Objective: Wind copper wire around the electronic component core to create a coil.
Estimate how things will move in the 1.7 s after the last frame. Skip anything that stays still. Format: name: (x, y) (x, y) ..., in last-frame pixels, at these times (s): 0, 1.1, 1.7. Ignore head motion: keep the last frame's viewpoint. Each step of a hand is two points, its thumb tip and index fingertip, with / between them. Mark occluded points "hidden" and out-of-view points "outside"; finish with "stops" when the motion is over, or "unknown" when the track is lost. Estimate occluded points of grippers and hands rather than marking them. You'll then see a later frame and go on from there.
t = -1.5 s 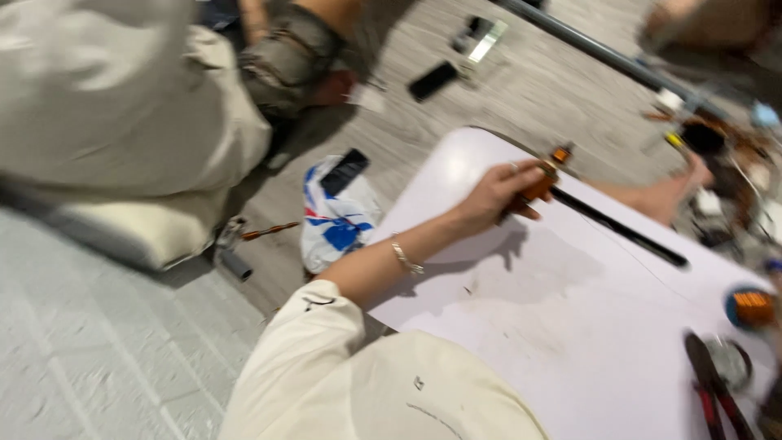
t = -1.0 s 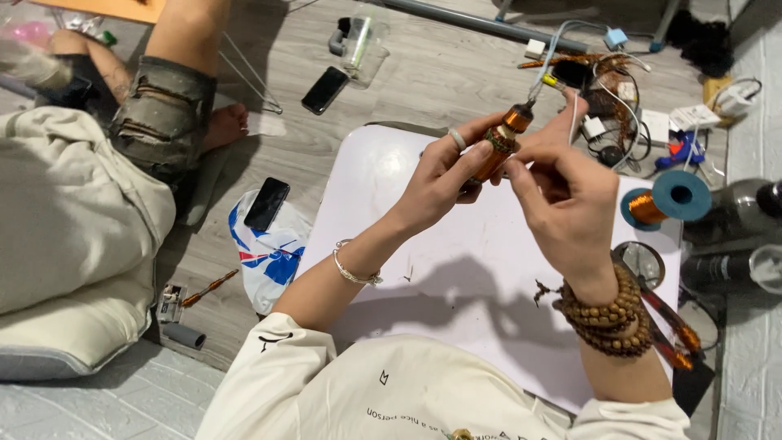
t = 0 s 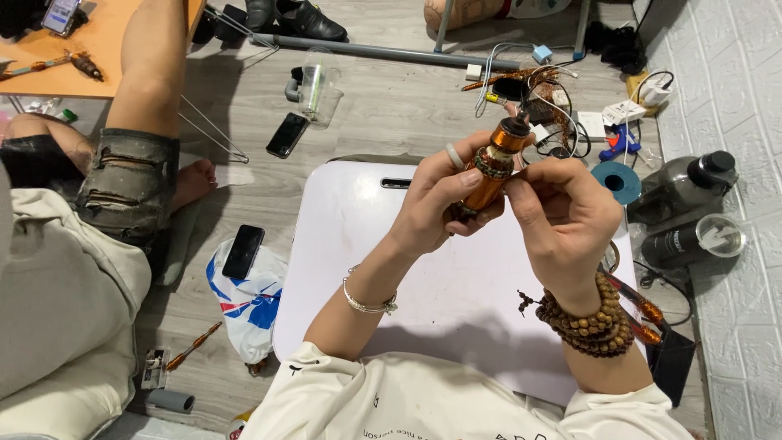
copper-wound cylindrical core: (494, 166) (500, 158) (495, 150)
left hand: (480, 173)/(522, 131) (480, 162)/(517, 128) (476, 157)/(499, 121)

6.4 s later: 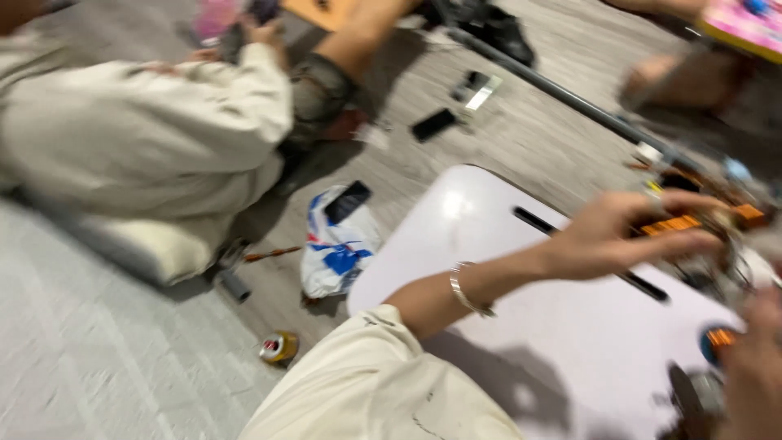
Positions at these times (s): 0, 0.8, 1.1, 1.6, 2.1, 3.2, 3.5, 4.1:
copper-wound cylindrical core: (696, 222) (690, 233) (680, 238) (675, 239) (689, 238) (674, 239) stops
left hand: (696, 248)/(722, 216) (673, 231)/(717, 220) (670, 250)/(719, 224) (666, 262)/(713, 232) (678, 236)/(739, 234) (656, 252)/(707, 222) (653, 251)/(704, 225) (662, 237)/(726, 234)
right hand: (745, 271)/(754, 240) (706, 252)/(698, 263) (701, 256)/(692, 264) (697, 256)/(689, 264) (701, 255)/(690, 263) (695, 259)/(686, 271) (699, 259)/(692, 269) (692, 254)/(683, 259)

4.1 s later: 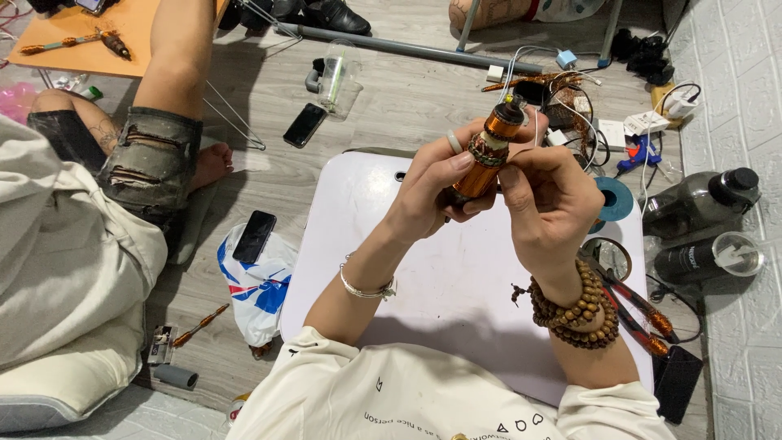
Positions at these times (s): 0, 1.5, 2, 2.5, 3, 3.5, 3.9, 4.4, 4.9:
copper-wound cylindrical core: (487, 152) (493, 146) (497, 144) (506, 144) (505, 134) (495, 140) (505, 138) (494, 139) (491, 143)
left hand: (474, 157)/(521, 129) (477, 160)/(499, 120) (485, 162)/(506, 119) (491, 153)/(514, 116) (481, 139)/(507, 106) (484, 157)/(503, 114) (488, 147)/(513, 102) (477, 148)/(502, 111) (481, 156)/(504, 116)
right hand: (508, 158)/(506, 164) (499, 158)/(497, 172) (508, 157)/(505, 175) (516, 155)/(512, 170) (521, 146)/(513, 156) (506, 152)/(502, 162) (518, 150)/(514, 160) (508, 150)/(505, 160) (500, 151)/(495, 164)

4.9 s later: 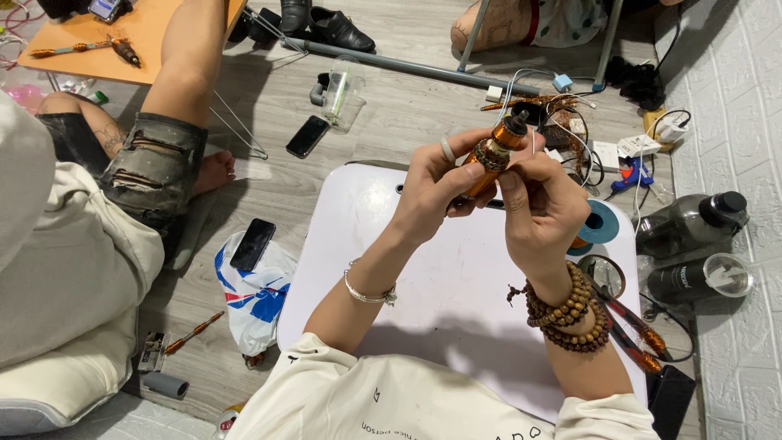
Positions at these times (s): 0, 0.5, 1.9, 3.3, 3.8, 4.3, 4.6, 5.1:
copper-wound cylindrical core: (491, 156) (491, 154) (510, 145) (513, 152) (510, 142) (509, 148) (510, 151) (517, 160)
left hand: (481, 168)/(504, 132) (488, 171)/(508, 135) (499, 151)/(510, 134) (498, 169)/(510, 144) (494, 148)/(520, 110) (493, 155)/(519, 123) (507, 173)/(510, 132) (515, 182)/(515, 132)
right hand: (500, 164)/(495, 176) (516, 165)/(506, 175) (519, 162)/(515, 178) (521, 163)/(519, 184) (519, 156)/(515, 177) (519, 166)/(516, 180) (520, 168)/(517, 177) (530, 179)/(534, 171)

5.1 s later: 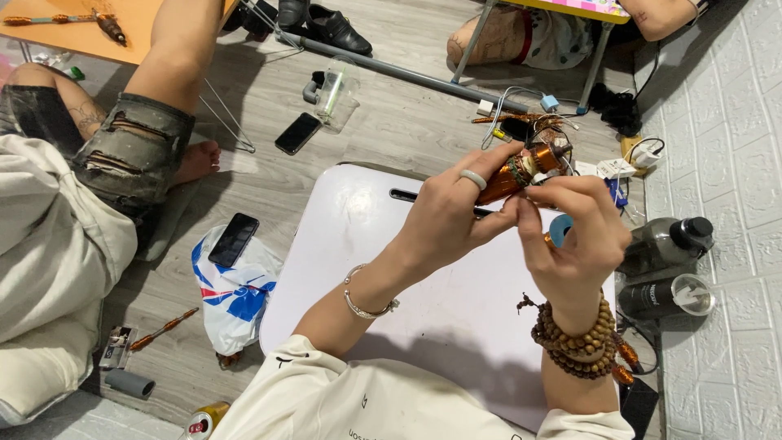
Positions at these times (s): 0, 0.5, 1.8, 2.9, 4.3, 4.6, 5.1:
copper-wound cylindrical core: (518, 171) (525, 172) (533, 164) (536, 185) (539, 192) (531, 194) (531, 193)
left hand: (514, 192)/(520, 143) (514, 194)/(523, 145) (519, 183)/(526, 141) (530, 197)/(528, 155) (525, 198)/(538, 161) (526, 215)/(529, 157) (529, 218)/(528, 158)
right hand: (530, 191)/(535, 183) (521, 191)/(529, 185) (524, 182)/(527, 177) (543, 196)/(570, 160) (558, 190)/(552, 171) (541, 199)/(542, 171) (535, 203)/(545, 168)

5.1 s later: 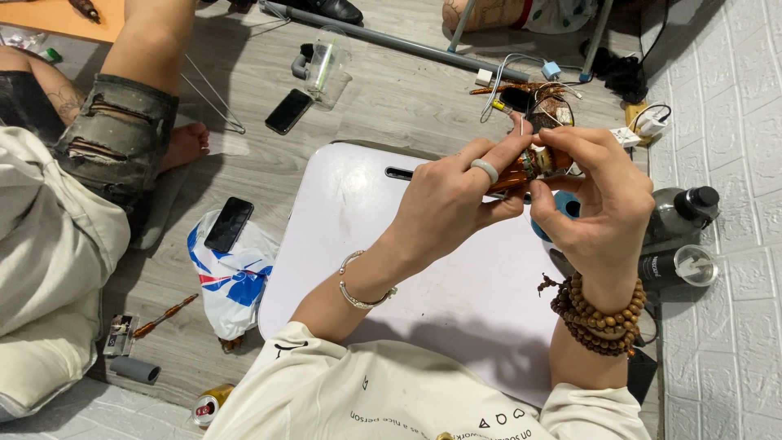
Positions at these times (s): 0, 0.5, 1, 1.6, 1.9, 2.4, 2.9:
left hand: (528, 192)/(526, 126) (526, 191)/(524, 125) (527, 189)/(528, 130) (527, 181)/(527, 126) (522, 172)/(526, 126) (524, 168)/(527, 124) (521, 184)/(525, 128)

